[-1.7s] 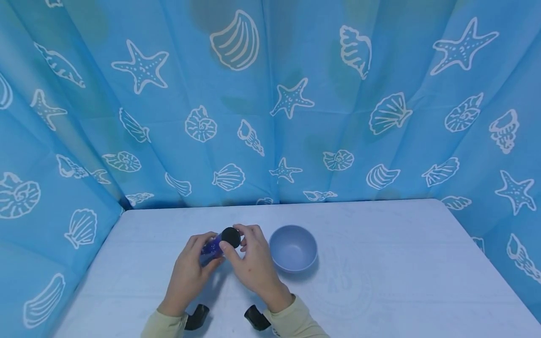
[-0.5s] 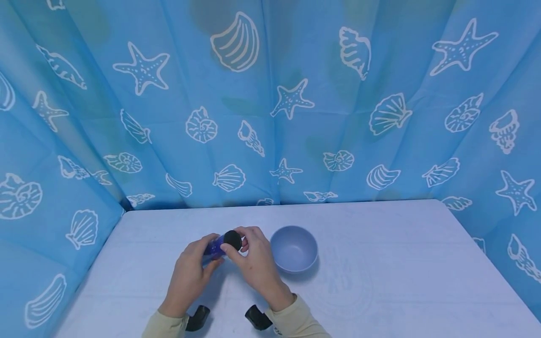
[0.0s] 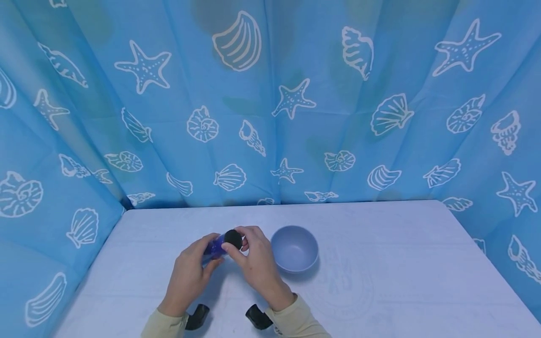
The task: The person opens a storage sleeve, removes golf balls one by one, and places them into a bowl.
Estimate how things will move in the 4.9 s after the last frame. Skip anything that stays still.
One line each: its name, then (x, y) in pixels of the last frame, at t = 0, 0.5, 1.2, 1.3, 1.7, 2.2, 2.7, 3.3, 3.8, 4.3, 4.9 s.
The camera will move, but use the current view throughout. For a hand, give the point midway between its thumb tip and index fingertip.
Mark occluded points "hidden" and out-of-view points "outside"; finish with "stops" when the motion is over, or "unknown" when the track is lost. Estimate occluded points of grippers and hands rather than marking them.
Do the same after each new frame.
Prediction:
clear plastic tube sleeve: (216, 248) (216, 248) (215, 249) (215, 249) (216, 251) (216, 252) (215, 252) (216, 251) (223, 255) (221, 259) (219, 262)
round black cap: (233, 239) (233, 239) (232, 240) (232, 241) (233, 241) (233, 241) (231, 241) (232, 240) (245, 242) (240, 245) (238, 247)
dark blue golf ball: (219, 246) (219, 247) (218, 248) (218, 248) (219, 249) (218, 250) (218, 250) (219, 250) (228, 251) (224, 256) (223, 258)
dark blue golf ball: (210, 252) (210, 252) (210, 253) (210, 254) (210, 255) (210, 257) (209, 258) (210, 256) (218, 259) (216, 266) (214, 267)

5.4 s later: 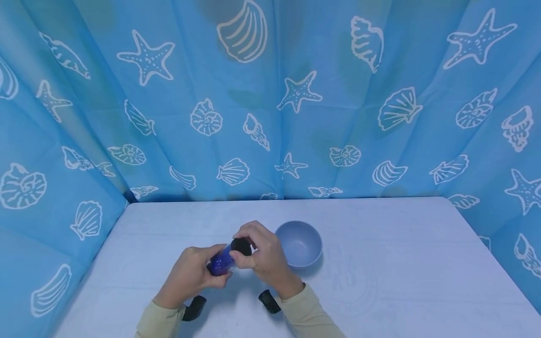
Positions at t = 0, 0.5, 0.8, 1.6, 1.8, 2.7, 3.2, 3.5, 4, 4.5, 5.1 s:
clear plastic tube sleeve: (222, 260) (221, 258) (221, 256) (218, 251) (216, 250) (212, 244) stops
round black cap: (241, 246) (239, 243) (239, 239) (241, 229) (242, 227) (241, 228) (239, 233) (238, 237) (241, 242) (244, 247) (244, 250)
dark blue golf ball: (227, 256) (225, 254) (225, 252) (223, 246) (222, 244) (217, 239) stops
dark blue golf ball: (216, 266) (215, 263) (215, 262) (212, 257) (212, 255) (208, 250) stops
left hand: (238, 259) (237, 255) (236, 254) (231, 249) (230, 247) (223, 243) stops
right hand: (238, 242) (236, 240) (236, 236) (241, 226) (243, 225) (243, 224) (242, 229) (241, 233) (244, 238) (246, 242) (248, 247)

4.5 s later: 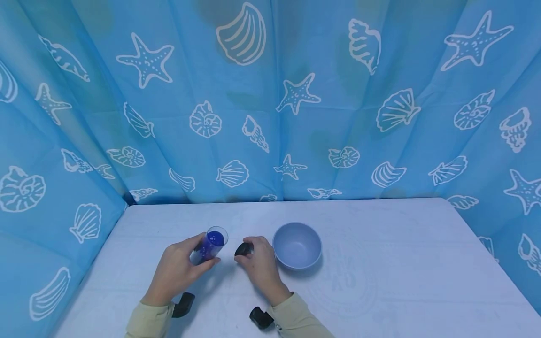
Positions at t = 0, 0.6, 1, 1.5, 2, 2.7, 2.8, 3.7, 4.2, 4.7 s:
right hand: (245, 244) (247, 249) (245, 246) (239, 238) (240, 226) (237, 225) (237, 226) (236, 230) (234, 233) (234, 234)

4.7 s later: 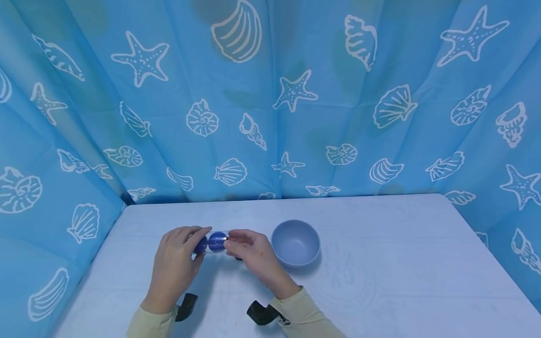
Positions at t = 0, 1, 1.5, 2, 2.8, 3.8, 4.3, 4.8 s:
dark blue golf ball: (217, 241) (229, 239) (230, 236) (233, 233) (251, 228) (279, 226) (282, 230) (286, 237)
right hand: (233, 233) (233, 232) (236, 228) (238, 226) (255, 222) (281, 222) (284, 225) (288, 232)

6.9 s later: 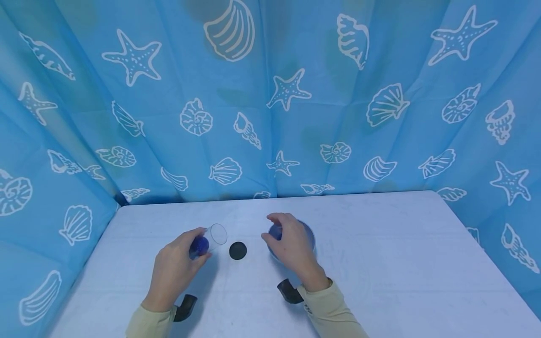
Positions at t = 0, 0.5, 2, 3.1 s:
right hand: (270, 223) (263, 220) (239, 230) (235, 236)

